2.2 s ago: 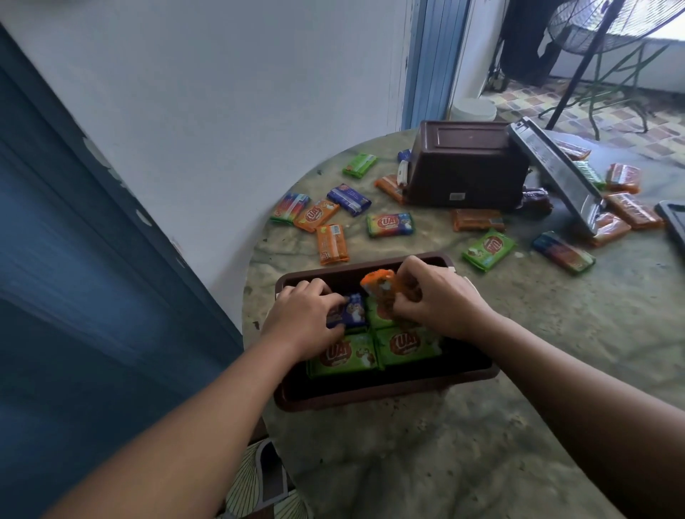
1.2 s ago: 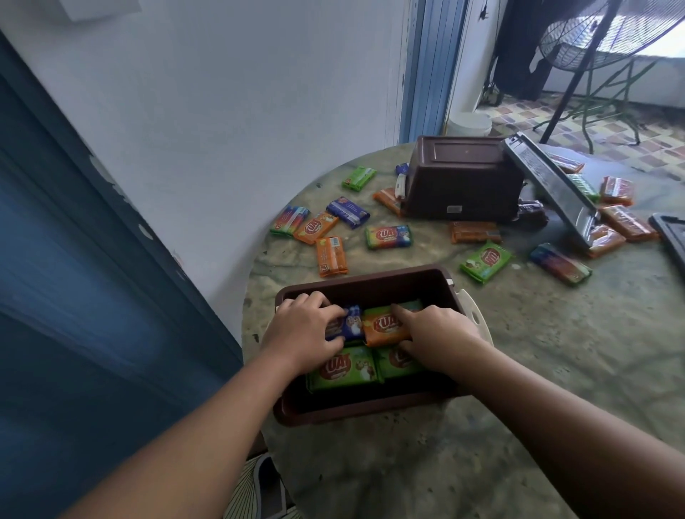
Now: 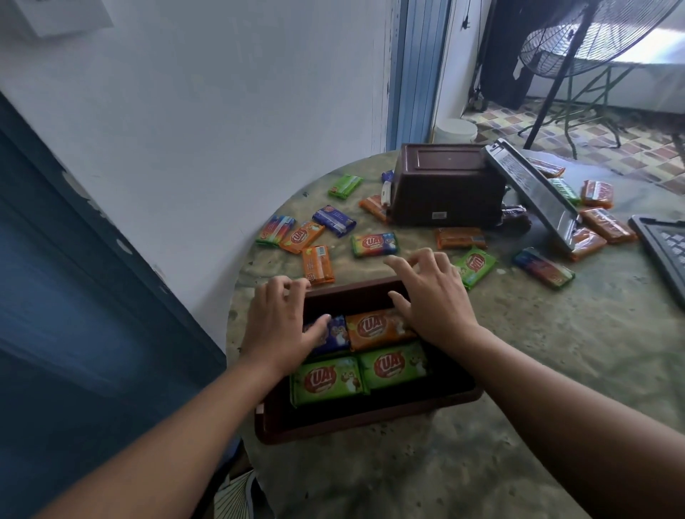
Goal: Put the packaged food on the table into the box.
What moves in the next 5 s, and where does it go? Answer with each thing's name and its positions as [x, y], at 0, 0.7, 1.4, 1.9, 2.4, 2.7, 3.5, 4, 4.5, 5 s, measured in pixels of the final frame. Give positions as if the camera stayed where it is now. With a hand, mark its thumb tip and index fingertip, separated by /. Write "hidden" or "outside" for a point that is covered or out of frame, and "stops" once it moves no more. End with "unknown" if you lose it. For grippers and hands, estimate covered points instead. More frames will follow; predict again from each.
orange snack packet: [318, 264] [318, 264] [318, 264] [318, 264] [328, 265] [334, 264] [309, 245] [311, 328] [312, 315] [312, 326]
rainbow snack packet: [375, 244] [375, 244] [375, 244] [375, 244] [368, 248] [368, 259] [350, 246] [357, 321] [360, 326] [360, 328]
left hand: [327, 316]/[304, 288] [305, 281]/[284, 278] [302, 254]/[288, 267] [324, 240]/[300, 248] [337, 273]/[314, 240] [339, 276]/[316, 236] [318, 265]/[295, 232] [312, 350]/[310, 302] [292, 309]/[300, 306] [307, 341]/[310, 301]
right hand: [391, 294]/[392, 261] [367, 273]/[367, 260] [360, 269]/[363, 254] [354, 223]/[361, 241] [372, 260]/[365, 234] [365, 261]/[369, 243] [335, 266]/[356, 238] [354, 344]/[349, 299] [351, 345]/[344, 299] [351, 348]/[356, 307]

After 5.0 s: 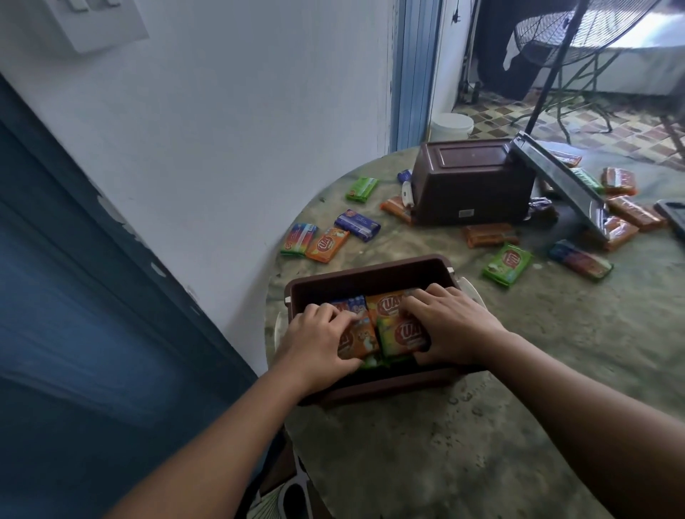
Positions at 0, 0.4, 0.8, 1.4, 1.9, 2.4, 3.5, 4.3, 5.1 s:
orange snack packet: [354, 337] [354, 347] [354, 345] [329, 324] stops
rainbow snack packet: [405, 335] [403, 338] [403, 338] [388, 318] stops
orange snack packet: [326, 244] [326, 244] [326, 244] [326, 244] [326, 244] [326, 244] [342, 242] [329, 209] [329, 278]
blue snack packet: [358, 225] [358, 225] [358, 225] [358, 225] [358, 225] [358, 225] [353, 226] [366, 199] [372, 269]
left hand: [362, 355]/[357, 312] [362, 362]/[363, 320] [366, 360]/[365, 320] [331, 294]/[305, 269] [302, 278]/[302, 265] [311, 255]/[303, 247] [340, 255]/[326, 234] [340, 230]/[317, 201] [331, 295]/[328, 258]
right hand: [410, 360]/[406, 315] [409, 359]/[395, 314] [407, 357]/[388, 316] [404, 281]/[393, 251] [388, 262]/[383, 248] [365, 242]/[376, 242] [362, 243]/[365, 223] [358, 220]/[379, 193] [371, 286]/[374, 249]

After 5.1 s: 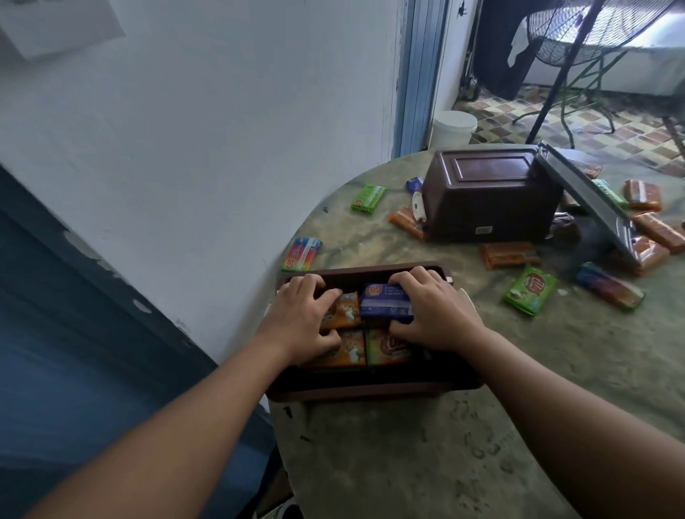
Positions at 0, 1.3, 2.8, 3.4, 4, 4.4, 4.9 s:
brown plastic box with white latches: [372, 335] [372, 335] [372, 335] [374, 336] [405, 354] stops
orange snack packet: [338, 310] [337, 306] [362, 316] stops
blue snack packet: [386, 302] [387, 306] [429, 324] stops
left hand: [340, 331]/[337, 286] [339, 320]/[335, 292] [310, 284]/[283, 279] [296, 289]/[286, 286] [326, 296]/[314, 281] [328, 241]/[321, 252] [324, 252]/[296, 242]
right hand: [387, 323]/[389, 278] [395, 282]/[385, 279] [423, 280]/[436, 261] [444, 291]/[441, 277] [483, 308]/[485, 299] [428, 248]/[427, 254] [388, 247]/[393, 256]

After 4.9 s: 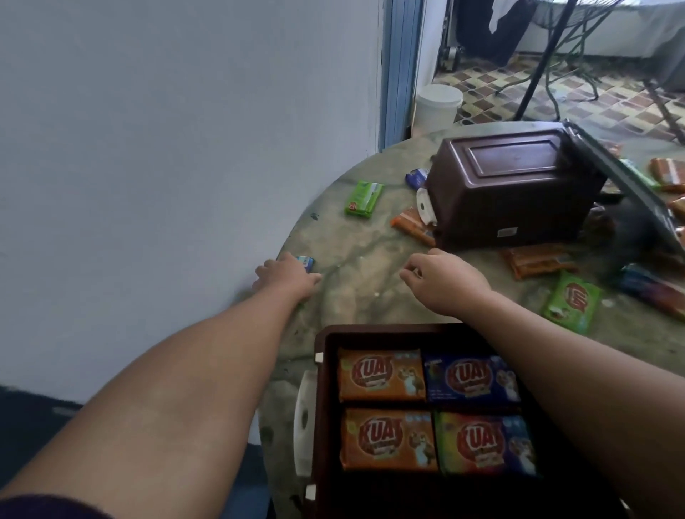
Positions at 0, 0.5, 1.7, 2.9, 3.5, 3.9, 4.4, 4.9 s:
rainbow snack packet: [300, 266] [348, 253] [439, 242] [409, 448] [402, 442] [404, 455] [407, 446] [400, 447]
green snack packet: [573, 302] [573, 302] [512, 245] [456, 410] [454, 410] [448, 403] [445, 399] [453, 408]
left hand: [319, 274]/[283, 262] [364, 264]/[331, 251] [454, 264]/[423, 235] [413, 472]/[419, 386] [399, 408]/[411, 399] [411, 423]/[419, 398] [410, 462]/[428, 406] [410, 409]/[367, 359]
right hand: [402, 268]/[406, 276] [428, 263]/[436, 264] [511, 274]/[535, 245] [492, 482]/[448, 398] [482, 488]/[462, 397] [478, 473]/[461, 400] [478, 472]/[458, 399] [531, 390]/[545, 355]

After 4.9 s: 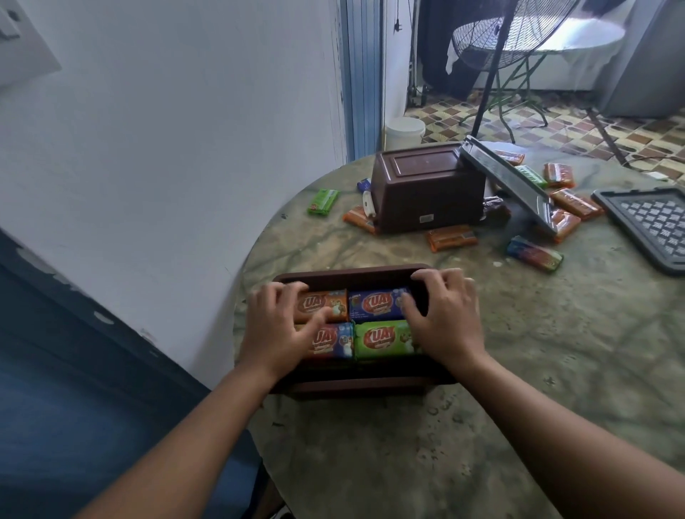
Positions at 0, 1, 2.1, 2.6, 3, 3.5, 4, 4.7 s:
brown plastic box with white latches: [360, 333] [358, 332] [385, 375] [420, 402] [502, 432] [553, 445] [674, 449] outside
left hand: [325, 309]/[303, 287] [281, 296]/[270, 303] [278, 391]/[266, 405] [314, 454]/[301, 472] [408, 512]/outside outside outside outside
right hand: [404, 296]/[416, 276] [428, 313]/[426, 297] [430, 319]/[418, 302] [448, 333]/[431, 316] [508, 347]/[495, 333] [542, 356]/[523, 339] [619, 352]/[592, 337] outside/[673, 341]

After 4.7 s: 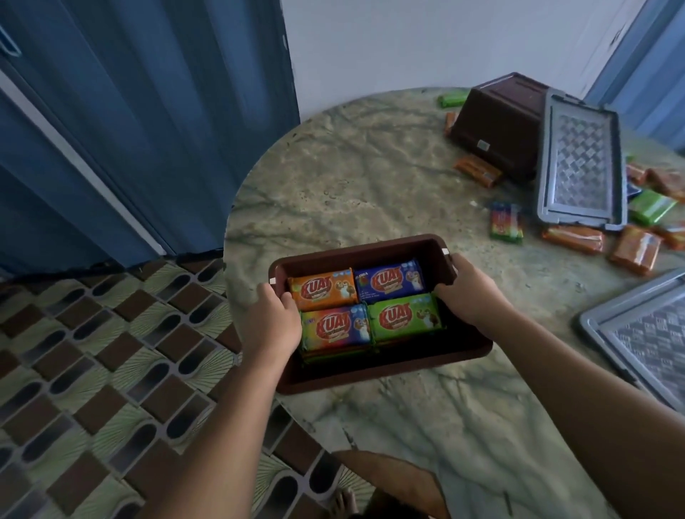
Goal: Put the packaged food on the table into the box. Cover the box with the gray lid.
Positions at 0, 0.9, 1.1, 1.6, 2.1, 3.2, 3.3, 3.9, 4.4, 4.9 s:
brown plastic box with white latches: [375, 315] [475, 374] [477, 380] [499, 383] stops
large gray lid: [648, 342] [648, 342] [648, 342] [648, 342] [660, 351] [631, 291] [613, 289] [448, 354] [442, 359] [448, 363]
left hand: [282, 286]/[275, 292] [356, 361]/[345, 365] [360, 359]/[348, 364] [506, 304]/[466, 289] [664, 339]/[599, 330] [659, 251]/[587, 241] [649, 251]/[569, 241] [467, 338]/[347, 338] [441, 345]/[329, 337] [443, 351]/[333, 341]
right hand: [438, 285]/[438, 265] [518, 322]/[506, 299] [526, 325]/[516, 299] [596, 287]/[578, 287] outside outside outside/[682, 248] [522, 305]/[534, 266] [510, 314]/[526, 279] [516, 317]/[529, 274]

